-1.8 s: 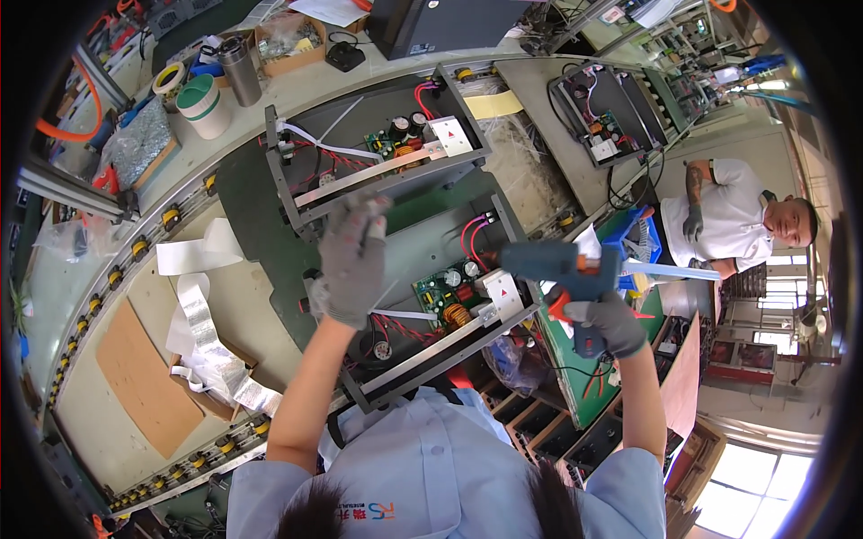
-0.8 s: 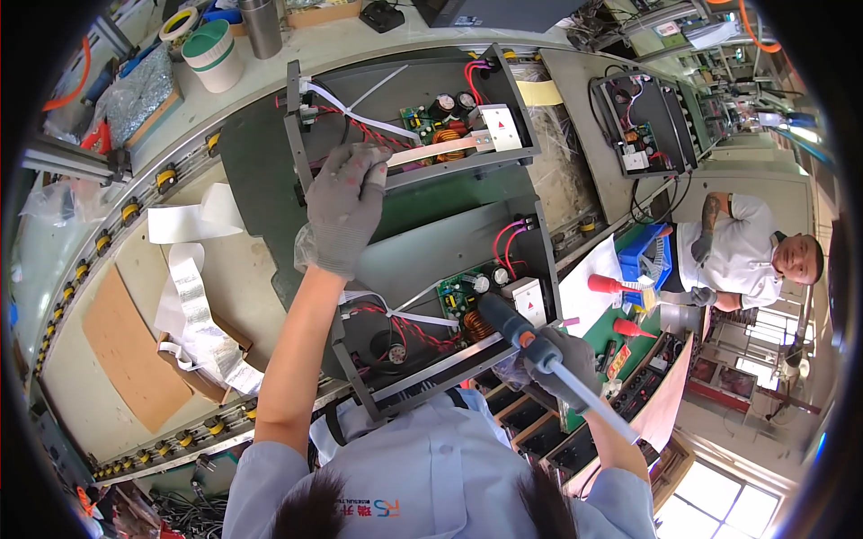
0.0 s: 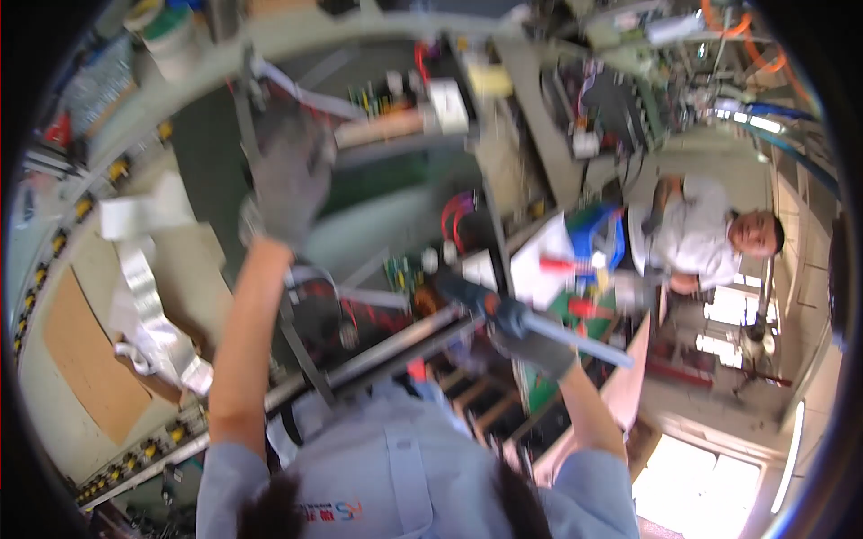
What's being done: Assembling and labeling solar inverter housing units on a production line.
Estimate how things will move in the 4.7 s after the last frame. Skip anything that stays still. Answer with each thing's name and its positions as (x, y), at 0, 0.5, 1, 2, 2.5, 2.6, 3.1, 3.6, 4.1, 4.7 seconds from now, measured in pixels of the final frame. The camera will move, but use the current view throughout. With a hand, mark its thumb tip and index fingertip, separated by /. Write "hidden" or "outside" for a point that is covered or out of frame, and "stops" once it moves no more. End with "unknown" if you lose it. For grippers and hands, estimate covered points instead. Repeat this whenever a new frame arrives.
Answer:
blue hot glue gun: (492, 307) (497, 107) (446, 96) (441, 102) (445, 103) (468, 96) (537, 181) (587, 311) (581, 338) (555, 298)
left hand: (329, 146)/(319, 127) (353, 114)/(361, 109) (361, 131)/(375, 123) (357, 114)/(364, 110) (349, 101)/(354, 92) (353, 103)/(356, 92) (495, 155)/(494, 165) (561, 288)/(549, 269) (543, 282)/(544, 279) (449, 278)/(460, 256)
right hand: (496, 338)/(503, 322) (501, 155)/(501, 130) (458, 137)/(463, 135) (452, 140)/(461, 140) (449, 139)/(463, 138) (460, 130)/(463, 128) (497, 221)/(508, 199) (541, 319)/(548, 311) (545, 346)/(551, 344) (534, 304)/(533, 305)

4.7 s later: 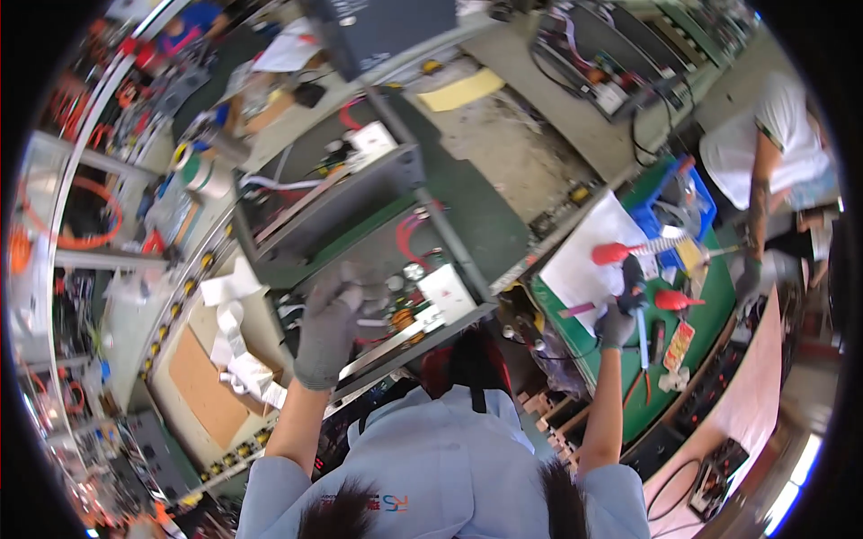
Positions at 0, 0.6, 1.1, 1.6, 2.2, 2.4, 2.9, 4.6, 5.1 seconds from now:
blue hot glue gun: (632, 286) (611, 293) stops
gray inverter housing with circuit board: (324, 178) (324, 178) (325, 180) (322, 186) (296, 166) (288, 171) (303, 184) (290, 193) (290, 193)
left hand: (361, 298)/(374, 274) (225, 286)/(234, 276) (242, 203)/(244, 211) (244, 205)/(243, 225) (227, 211)/(218, 216) (226, 222)/(223, 225) (257, 257)/(254, 260) (284, 507)/(281, 507) (290, 522)/(301, 526)
right hand: (612, 299)/(615, 300) (578, 264)/(579, 253) (402, 104)/(398, 132) (383, 103)/(371, 125) (381, 103)/(376, 101) (381, 90)/(366, 97) (401, 122)/(389, 120) (515, 182)/(500, 167) (486, 175)/(506, 157)

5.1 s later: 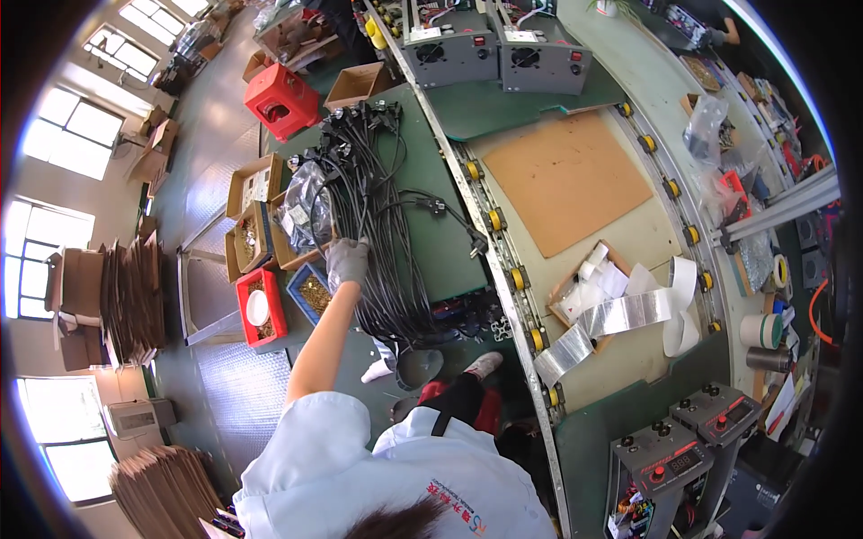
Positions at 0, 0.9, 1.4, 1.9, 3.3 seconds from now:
bunch of black power cables: hidden (539, 327) outside outside (643, 520)
left hand: (370, 239)/(359, 247) (627, 158)/(652, 180) (805, 269)/(799, 276) (714, 435)/(730, 416) (753, 438)/(741, 439)
right hand: outside (488, 392)/(489, 369) unknown

